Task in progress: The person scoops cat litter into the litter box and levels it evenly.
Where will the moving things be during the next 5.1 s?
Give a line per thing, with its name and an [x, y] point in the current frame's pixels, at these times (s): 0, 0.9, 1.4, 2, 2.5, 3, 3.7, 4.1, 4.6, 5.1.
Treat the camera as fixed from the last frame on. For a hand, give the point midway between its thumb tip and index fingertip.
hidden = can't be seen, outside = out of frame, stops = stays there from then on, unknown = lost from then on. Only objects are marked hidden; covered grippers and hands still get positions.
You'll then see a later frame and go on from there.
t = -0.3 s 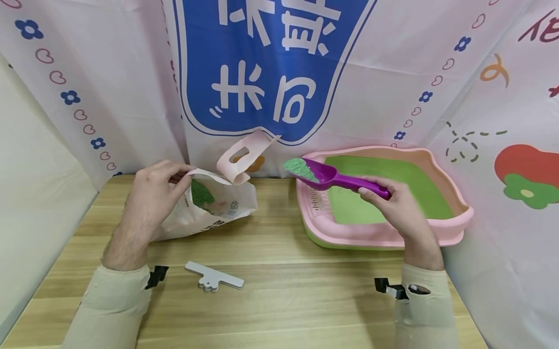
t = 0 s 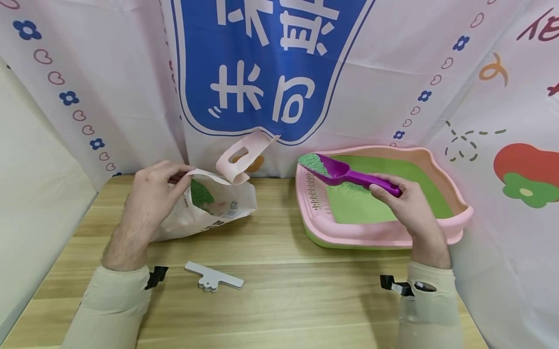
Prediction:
purple plastic scoop: [345, 174] [369, 173] [375, 178] [377, 184] [380, 188] [380, 191] [386, 191] [390, 193] [395, 193] [399, 192]
right hand: [363, 182] [383, 182] [386, 184] [385, 189] [388, 192] [388, 193] [392, 193] [395, 194] [399, 193] [403, 193]

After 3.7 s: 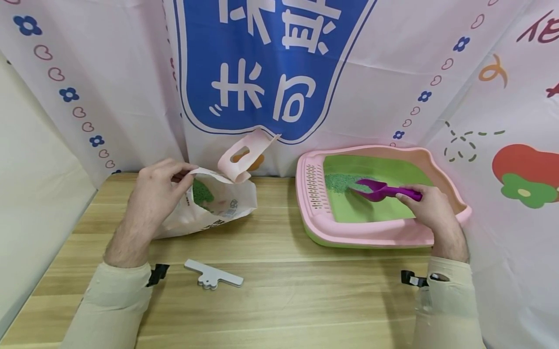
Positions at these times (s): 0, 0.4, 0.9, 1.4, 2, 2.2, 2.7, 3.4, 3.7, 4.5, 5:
purple plastic scoop: [385, 191] [389, 192] [394, 192] [399, 192] [397, 187] [391, 183] [371, 175] [342, 168] [329, 170] [304, 181] [295, 188]
right hand: [392, 193] [394, 193] [399, 193] [402, 193] [399, 190] [393, 186] [373, 179] [347, 176] [335, 178] [317, 186] [311, 193]

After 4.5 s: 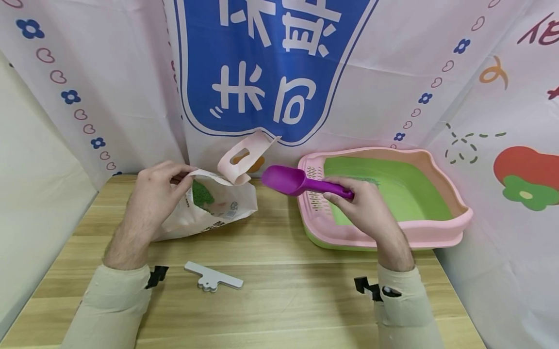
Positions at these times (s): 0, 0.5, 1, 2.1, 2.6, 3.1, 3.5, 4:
purple plastic scoop: [304, 183] [295, 190] [289, 197] [250, 203] [245, 206] [237, 207] [231, 206] [225, 204]
left hand: [185, 174] [184, 174] [187, 174] [196, 182] [198, 186] stops
right hand: [317, 189] [311, 195] [304, 203] [258, 206] [249, 207] [242, 211] [236, 212] [225, 210]

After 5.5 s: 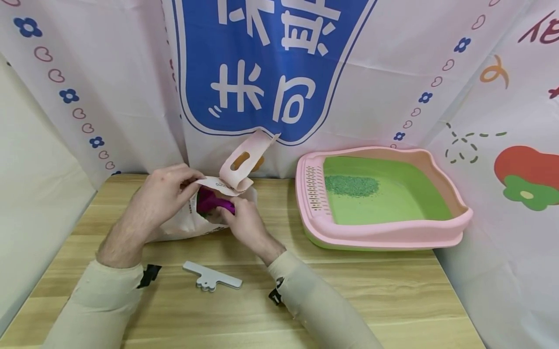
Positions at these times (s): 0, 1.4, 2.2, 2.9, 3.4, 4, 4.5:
purple plastic scoop: [213, 202] [215, 195] [231, 195] [233, 196] [236, 196] [250, 197] [259, 199]
left hand: [195, 182] [181, 169] [177, 168] stops
right hand: [211, 204] [222, 200] [243, 197] [245, 200] [251, 199] [265, 201] [274, 203]

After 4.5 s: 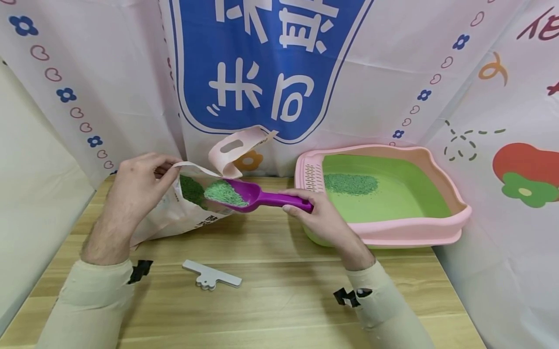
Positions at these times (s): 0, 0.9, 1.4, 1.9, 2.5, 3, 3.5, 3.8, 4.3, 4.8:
purple plastic scoop: [258, 198] [277, 199] [291, 194] [311, 182] [337, 176] [356, 174] [369, 175] [374, 178] [378, 184] [380, 189]
right hand: [273, 201] [296, 204] [309, 199] [328, 190] [354, 185] [372, 184] [385, 184] [389, 185] [389, 189] [388, 192]

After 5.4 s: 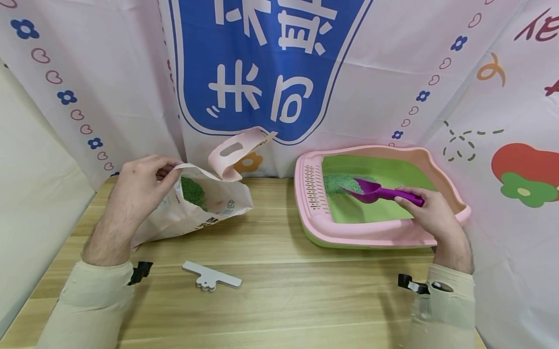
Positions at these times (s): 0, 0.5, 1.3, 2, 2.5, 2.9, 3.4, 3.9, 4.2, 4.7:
purple plastic scoop: [379, 192] [383, 194] [391, 197] [400, 196] [404, 196] [402, 192] [398, 188] [392, 186] [390, 185] [381, 186]
left hand: [175, 168] [175, 168] [175, 168] [176, 168] [176, 169] [180, 172] [201, 177] [248, 193] [270, 206] [304, 216]
right hand: [389, 195] [391, 196] [396, 199] [405, 197] [408, 197] [407, 194] [401, 191] [396, 190] [393, 189] [382, 188]

